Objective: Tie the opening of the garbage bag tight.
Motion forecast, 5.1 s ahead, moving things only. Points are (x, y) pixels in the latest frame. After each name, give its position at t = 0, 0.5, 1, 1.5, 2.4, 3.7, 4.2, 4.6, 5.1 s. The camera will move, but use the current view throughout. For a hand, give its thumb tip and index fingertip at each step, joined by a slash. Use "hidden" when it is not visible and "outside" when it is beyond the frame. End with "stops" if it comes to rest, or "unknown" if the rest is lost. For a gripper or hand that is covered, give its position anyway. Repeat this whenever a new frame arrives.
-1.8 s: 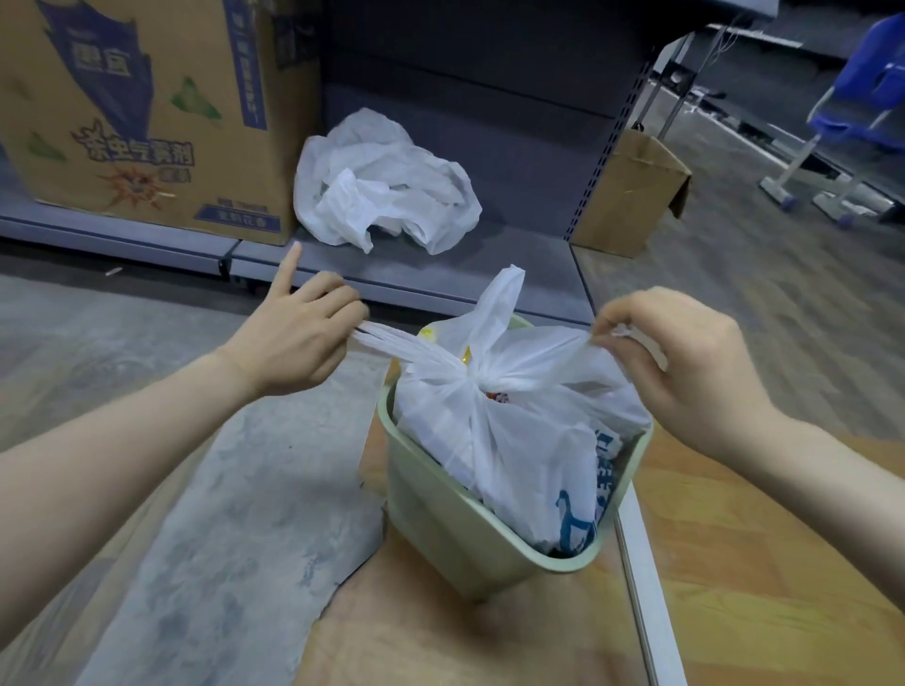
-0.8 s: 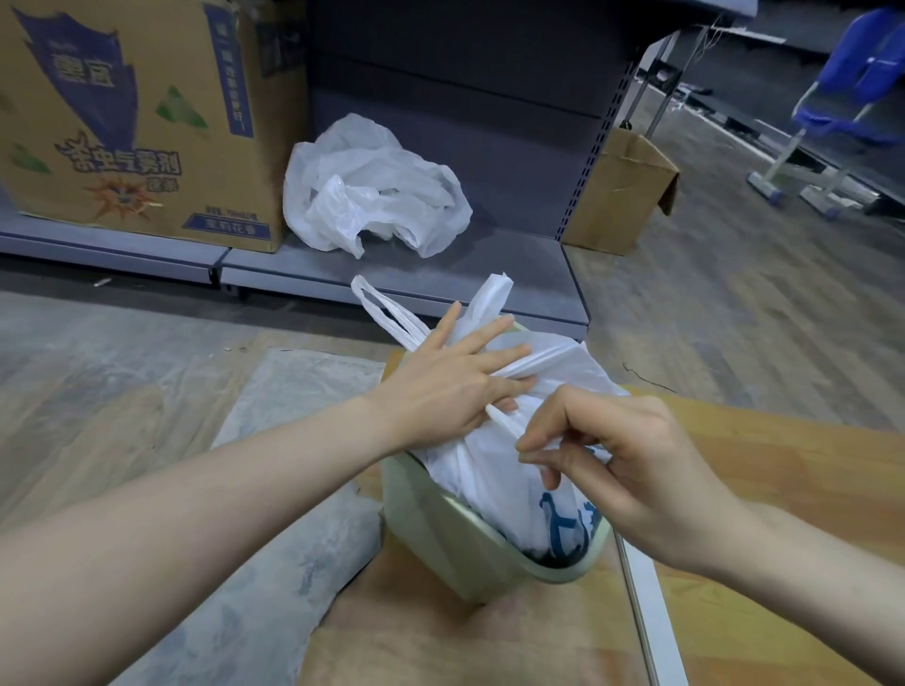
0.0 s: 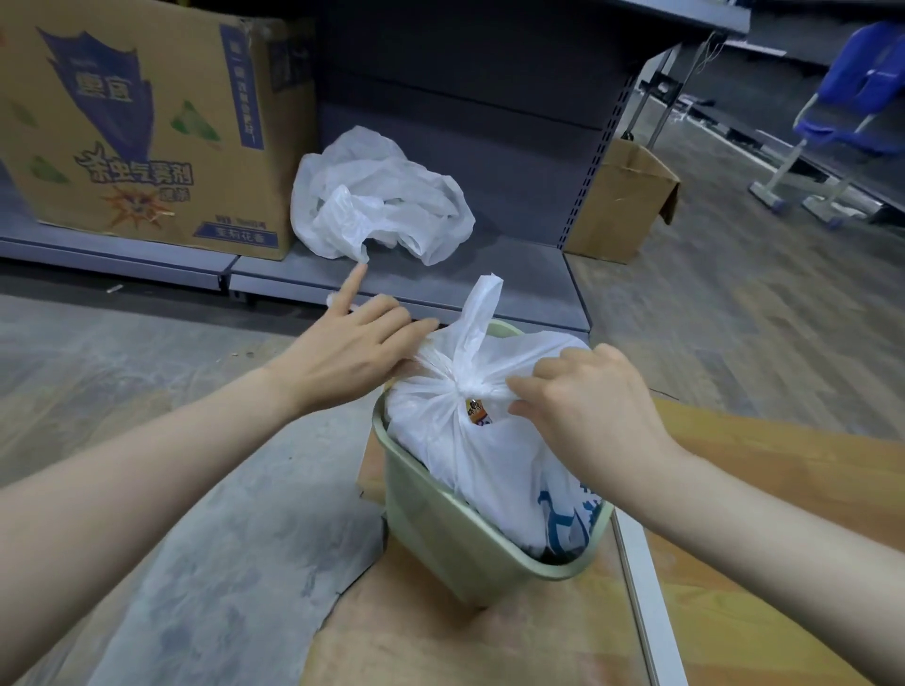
filled white garbage bag with blue print: (495, 431) (497, 434) (502, 430) (496, 471) (474, 465) (475, 480) (475, 482) (471, 479) (456, 482)
left hand: (396, 339)/(415, 318) (414, 338)/(424, 359) (404, 345)/(422, 360) (371, 425)/(382, 427) (357, 414)/(375, 418) (450, 392)/(455, 353) (467, 410)/(460, 420) (451, 427)/(450, 416) (438, 415)/(434, 412)
right hand: (552, 437)/(560, 434) (545, 389)/(529, 410) (570, 380)/(541, 398) (533, 468)/(523, 469) (488, 438)/(494, 457) (466, 396)/(455, 394) (455, 385)/(452, 413) (465, 392)/(468, 379) (441, 414)/(461, 399)

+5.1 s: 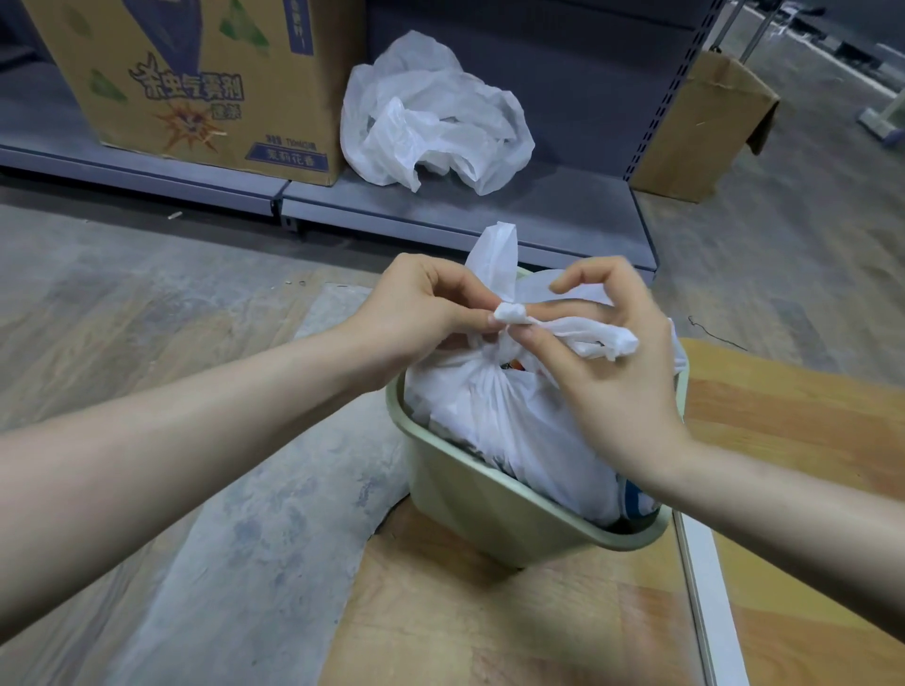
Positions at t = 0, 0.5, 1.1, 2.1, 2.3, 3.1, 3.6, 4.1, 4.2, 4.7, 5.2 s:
filled white garbage bag with blue print: (526, 396) (534, 400) (545, 396) (547, 391) (541, 391) (540, 389) (534, 386) (531, 386) (531, 383) (538, 392) (541, 388)
left hand: (506, 329)/(504, 323) (495, 325)/(507, 304) (507, 321)/(523, 300) (501, 329)/(529, 303) (501, 311)/(509, 314) (441, 288)/(450, 308) (439, 282)/(440, 306) (440, 277)/(420, 305) (445, 278)/(419, 305) (435, 286)/(427, 310) (438, 290)/(464, 309)
right hand: (514, 323)/(538, 306) (489, 337)/(479, 333) (498, 333)/(510, 269) (514, 306)/(515, 347) (516, 308)/(512, 339) (570, 350)/(573, 354) (590, 369)/(604, 377) (597, 382)/(613, 391) (600, 381)/(624, 395) (618, 382)/(634, 400) (548, 383)/(552, 382)

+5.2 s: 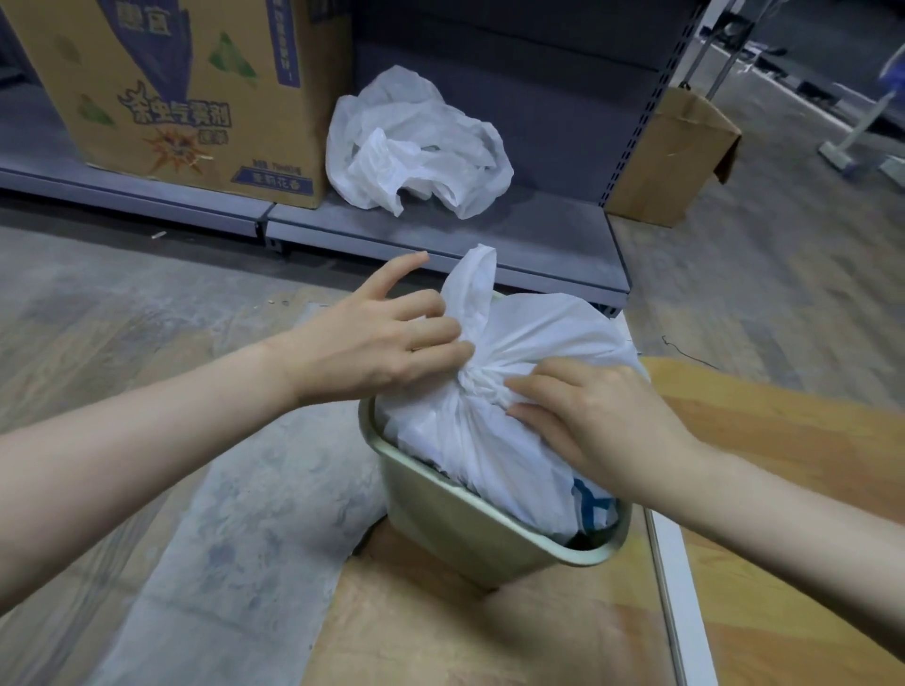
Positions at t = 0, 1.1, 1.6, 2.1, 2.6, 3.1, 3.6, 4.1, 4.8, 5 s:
left hand: (411, 314)/(437, 331) (413, 311)/(412, 338) (411, 314)/(415, 340) (419, 309)/(412, 337) (424, 302)/(417, 333) (416, 309)/(414, 290) (430, 357)/(412, 349) (459, 351)/(468, 356) (465, 359)/(458, 363) (457, 342)/(458, 352)
right hand: (513, 403)/(520, 401) (559, 409)/(552, 405) (532, 391)/(553, 406) (538, 400)/(538, 399) (562, 399)/(547, 399) (525, 340)/(529, 345) (445, 355)/(480, 348) (499, 414)/(517, 412) (525, 383)/(532, 401) (508, 395)/(538, 420)

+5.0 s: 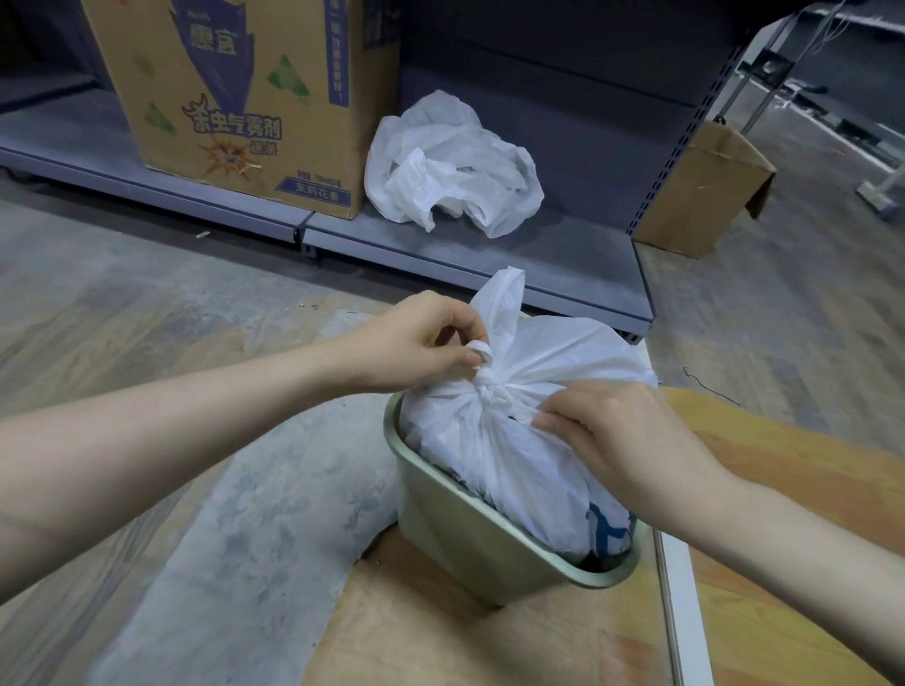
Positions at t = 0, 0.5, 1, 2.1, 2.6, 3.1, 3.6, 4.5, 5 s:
filled white garbage bag with blue print: (518, 427) (520, 426) (521, 432) (526, 443) (517, 425) (528, 431) (532, 429) (584, 357) (603, 332)
pale green trash bin: (498, 530) (498, 530) (498, 530) (498, 530) (498, 530) (498, 530) (498, 530) (569, 442) (576, 439)
left hand: (484, 359)/(485, 368) (462, 349)/(479, 355) (464, 347)/(478, 356) (444, 344)/(451, 372) (437, 331)/(444, 347) (426, 358)/(427, 343) (409, 402)/(411, 398) (508, 392)/(516, 405) (480, 420)/(502, 417)
right hand: (531, 413)/(557, 440) (539, 425)/(587, 453) (497, 394)/(505, 395) (615, 427)/(587, 431) (554, 408)/(567, 412) (508, 425)/(469, 397) (540, 419)/(489, 400) (590, 346)/(603, 347) (632, 274)/(632, 282)

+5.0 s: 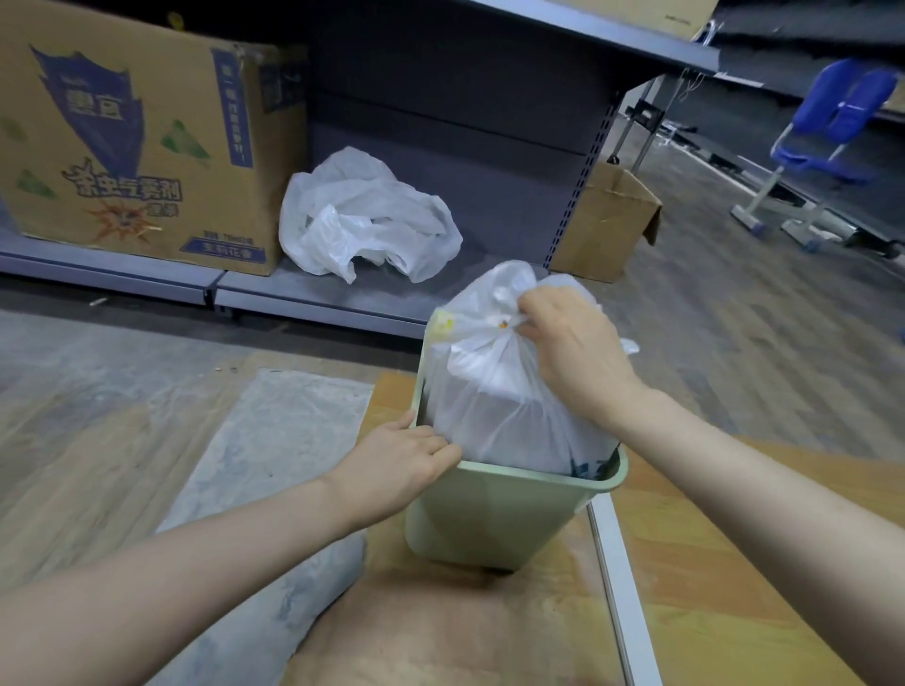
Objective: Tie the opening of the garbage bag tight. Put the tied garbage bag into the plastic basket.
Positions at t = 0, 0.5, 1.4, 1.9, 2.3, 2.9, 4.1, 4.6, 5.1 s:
filled white garbage bag with blue print: (512, 382) (563, 304) outside outside outside hidden hidden hidden hidden
pale green trash bin: (502, 488) (511, 478) (720, 95) (720, 95) (720, 95) (720, 95) hidden hidden hidden
left hand: (407, 481)/(427, 477) (441, 484)/(435, 464) outside unknown
right hand: (531, 325)/(532, 332) (616, 145)/(633, 151) outside unknown

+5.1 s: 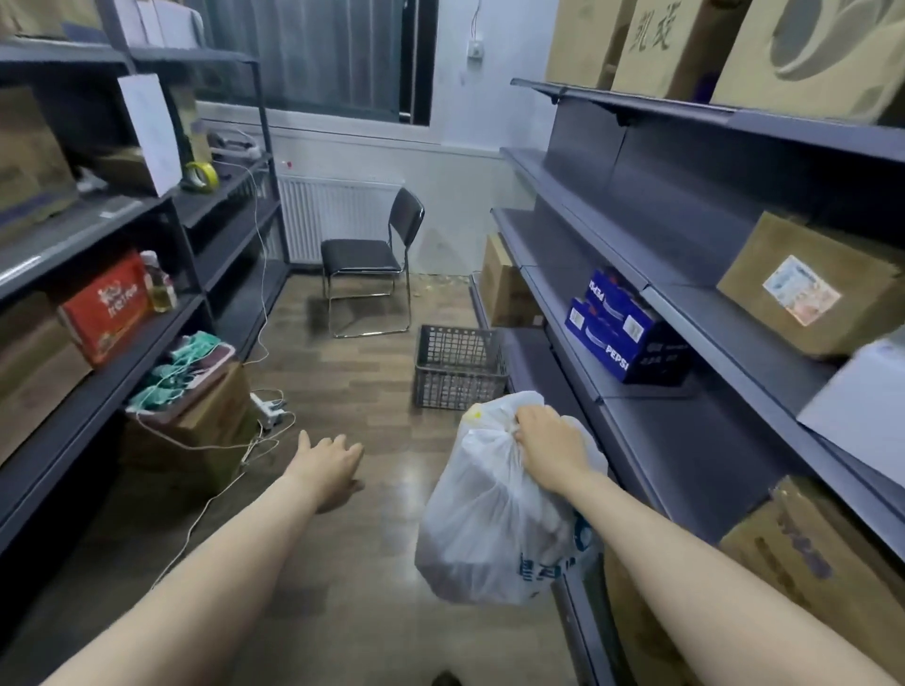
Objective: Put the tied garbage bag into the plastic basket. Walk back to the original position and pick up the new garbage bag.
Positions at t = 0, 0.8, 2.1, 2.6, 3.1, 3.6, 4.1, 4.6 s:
filled white garbage bag with blue print: (502, 505) (480, 276) (473, 320) (469, 342) (477, 338) (477, 338) (477, 338) hidden
left hand: (361, 482)/(352, 453) (403, 280)/(398, 274) (435, 301)/(435, 302) (430, 317)/(430, 318) (442, 285)/(443, 286) (485, 228)/(490, 227) (502, 244)/(520, 243) (506, 281)/(528, 286)
right hand: (524, 425)/(523, 427) (499, 259)/(499, 262) (476, 331)/(476, 317) (478, 341)/(477, 341) (482, 297)/(489, 295) (515, 238)/(527, 235) (517, 257)/(538, 257) (474, 302)/(488, 315)

